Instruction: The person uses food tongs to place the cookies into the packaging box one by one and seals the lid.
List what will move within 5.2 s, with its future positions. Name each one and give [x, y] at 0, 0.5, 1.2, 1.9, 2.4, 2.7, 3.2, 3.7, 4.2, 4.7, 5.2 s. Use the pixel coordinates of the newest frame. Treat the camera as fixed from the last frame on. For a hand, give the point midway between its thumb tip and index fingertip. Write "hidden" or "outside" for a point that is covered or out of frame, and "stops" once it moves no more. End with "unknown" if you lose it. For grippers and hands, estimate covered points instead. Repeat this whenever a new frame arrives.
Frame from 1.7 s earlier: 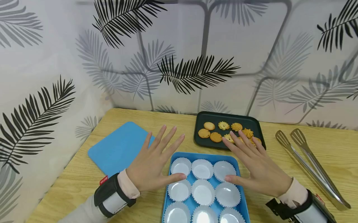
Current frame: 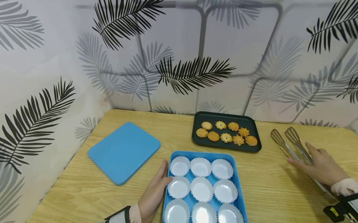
metal food tongs: [300, 157] [303, 159] [303, 159] [295, 140] [263, 130] [258, 131] [257, 132] [257, 131] [255, 126] [232, 136] [217, 155]
blue box with paper cups: [202, 191] [203, 189] [204, 184] hidden hidden hidden hidden hidden [204, 183] stops
golden swirl cookie: [233, 126] [233, 126] [233, 126] [233, 126] [233, 126] [233, 126] [233, 126] [233, 126] [229, 119] [202, 128] [185, 149]
right hand: [290, 145] [294, 154] [293, 156] [286, 141] [262, 131] [257, 133] [255, 133] [255, 133] [253, 129] [235, 139] [221, 155]

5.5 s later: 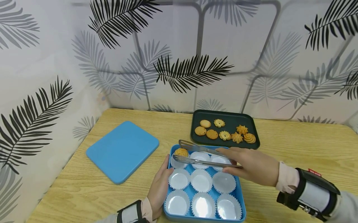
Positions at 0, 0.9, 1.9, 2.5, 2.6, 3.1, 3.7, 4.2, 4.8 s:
metal food tongs: [211, 157] [206, 160] [205, 160] [218, 157] [219, 152] [238, 124] [240, 126] [239, 126] [235, 126]
golden swirl cookie: [181, 153] [180, 158] [179, 161] stops
pale flower-shaped cookie: [219, 123] [219, 123] [219, 123] [219, 123] [219, 123] [219, 123] [219, 123] [218, 122] [210, 119]
right hand: [216, 157] [213, 160] [210, 159] [223, 156] [225, 152] [239, 126] [240, 129] stops

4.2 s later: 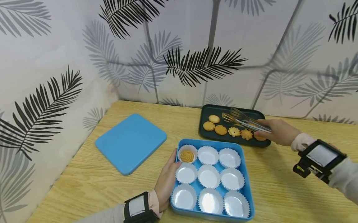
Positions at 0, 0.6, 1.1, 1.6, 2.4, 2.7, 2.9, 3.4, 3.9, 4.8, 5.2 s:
metal food tongs: [250, 123] [246, 123] [242, 138] [243, 155] [238, 157] [236, 156] [236, 156] [237, 156] [240, 148] [243, 120] [241, 120]
pale flower-shaped cookie: [228, 118] [220, 115] [209, 126] [209, 149] [208, 155] [207, 155] [207, 156] [207, 159] stops
right hand: [250, 126] [250, 127] [246, 141] [246, 154] [241, 156] [240, 157] [240, 157] [241, 157] [244, 147] [243, 122] [241, 123]

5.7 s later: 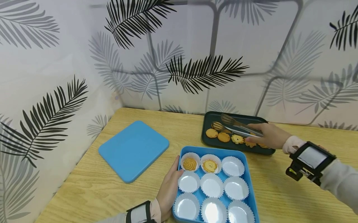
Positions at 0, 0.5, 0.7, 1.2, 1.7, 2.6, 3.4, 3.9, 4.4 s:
metal food tongs: [241, 128] [240, 128] [239, 128] [244, 129] [254, 137] [271, 166] [263, 165] stops
smooth pale round cookie: [217, 126] [218, 125] [218, 124] [221, 123] [224, 129] [233, 161] [232, 164] [230, 166] [230, 168]
right hand: [241, 130] [239, 130] [240, 131] [246, 131] [256, 138] [273, 164] [266, 164] stops

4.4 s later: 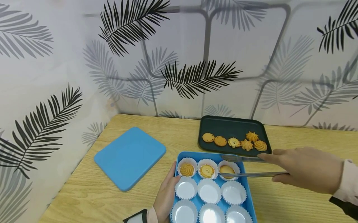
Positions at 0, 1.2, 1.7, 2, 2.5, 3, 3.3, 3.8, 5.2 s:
metal food tongs: [257, 167] [238, 138] [234, 137] [232, 137] [231, 138] [233, 137] [234, 138] [232, 163] [217, 185]
round speckled cookie: [208, 138] [208, 138] [208, 138] [208, 138] [208, 138] [208, 134] [206, 135] [199, 159] [185, 187]
right hand: [260, 167] [240, 138] [236, 138] [234, 138] [233, 139] [235, 139] [238, 141] [237, 162] [221, 181]

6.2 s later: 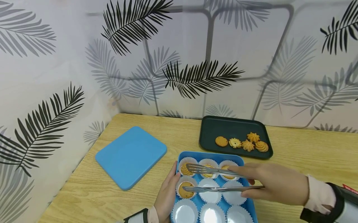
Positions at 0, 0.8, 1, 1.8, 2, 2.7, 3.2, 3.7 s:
metal food tongs: [225, 180] [248, 143] [249, 142] [249, 142] [248, 142] [246, 142] [244, 144] [239, 156]
round golden-brown cookie: [222, 141] [222, 141] [222, 141] [222, 141] [222, 142] [219, 139] [214, 140] [206, 152]
right hand: [229, 176] [251, 144] [251, 142] [248, 144] [248, 144] [247, 144] [246, 145] [243, 156]

